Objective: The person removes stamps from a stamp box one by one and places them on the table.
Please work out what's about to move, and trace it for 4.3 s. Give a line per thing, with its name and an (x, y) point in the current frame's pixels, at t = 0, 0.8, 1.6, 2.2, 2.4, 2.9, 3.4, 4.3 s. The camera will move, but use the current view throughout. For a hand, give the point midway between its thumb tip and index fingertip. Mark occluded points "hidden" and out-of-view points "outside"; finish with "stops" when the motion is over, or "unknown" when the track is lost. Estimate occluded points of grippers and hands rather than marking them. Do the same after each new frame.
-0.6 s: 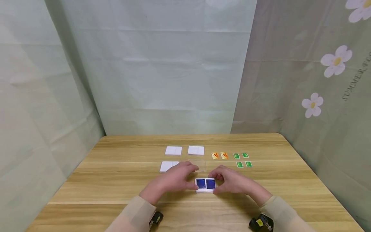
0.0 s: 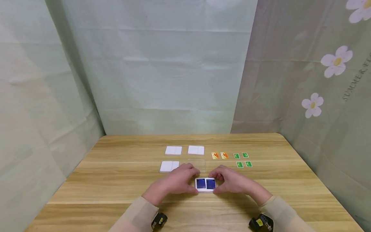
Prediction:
dark blue stamp: (211, 184) (211, 184) (212, 182) (212, 182) (213, 178) (223, 169) (230, 165) (227, 166)
right hand: (205, 187) (205, 185) (206, 183) (207, 179) (208, 176) (219, 166) (224, 162) (221, 163)

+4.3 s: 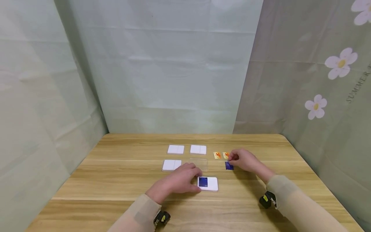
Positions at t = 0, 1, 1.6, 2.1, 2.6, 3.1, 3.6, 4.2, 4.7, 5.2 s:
dark blue stamp: (203, 182) (203, 182) (203, 182) (203, 182) (203, 182) (203, 182) (204, 181) (205, 182) (207, 175) (217, 162)
right hand: (223, 163) (223, 161) (209, 169) (202, 177) (200, 179) (200, 181) (200, 180) (202, 178) (206, 172) (214, 160)

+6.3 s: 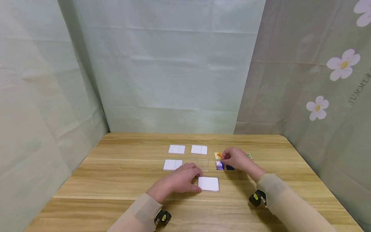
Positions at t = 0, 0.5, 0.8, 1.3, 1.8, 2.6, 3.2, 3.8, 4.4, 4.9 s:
left hand: (195, 185) (195, 185) (195, 185) (195, 184) (195, 184) (190, 165) (189, 165) (189, 164) (190, 164) (192, 166)
right hand: (216, 162) (216, 163) (216, 163) (215, 163) (216, 161) (206, 161) (201, 166) (198, 167) (198, 166) (202, 167)

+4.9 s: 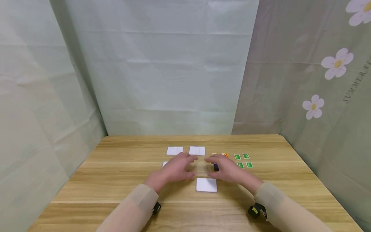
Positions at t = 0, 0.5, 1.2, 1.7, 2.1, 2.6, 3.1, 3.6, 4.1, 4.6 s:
clear plastic box lid: (201, 168) (205, 178) (206, 182) (206, 184) (207, 185) (207, 185) (206, 186) (206, 185) (204, 181) (199, 172)
white stamp box base: (206, 185) (206, 185) (206, 185) (207, 186) (207, 186) (207, 186) (206, 186) (207, 185) (204, 182) (199, 172)
left hand: (190, 167) (194, 177) (195, 184) (195, 186) (195, 187) (196, 187) (196, 187) (194, 199) (192, 200) (188, 190)
right hand: (200, 168) (204, 177) (204, 184) (205, 187) (206, 188) (209, 191) (207, 191) (209, 199) (206, 199) (200, 186)

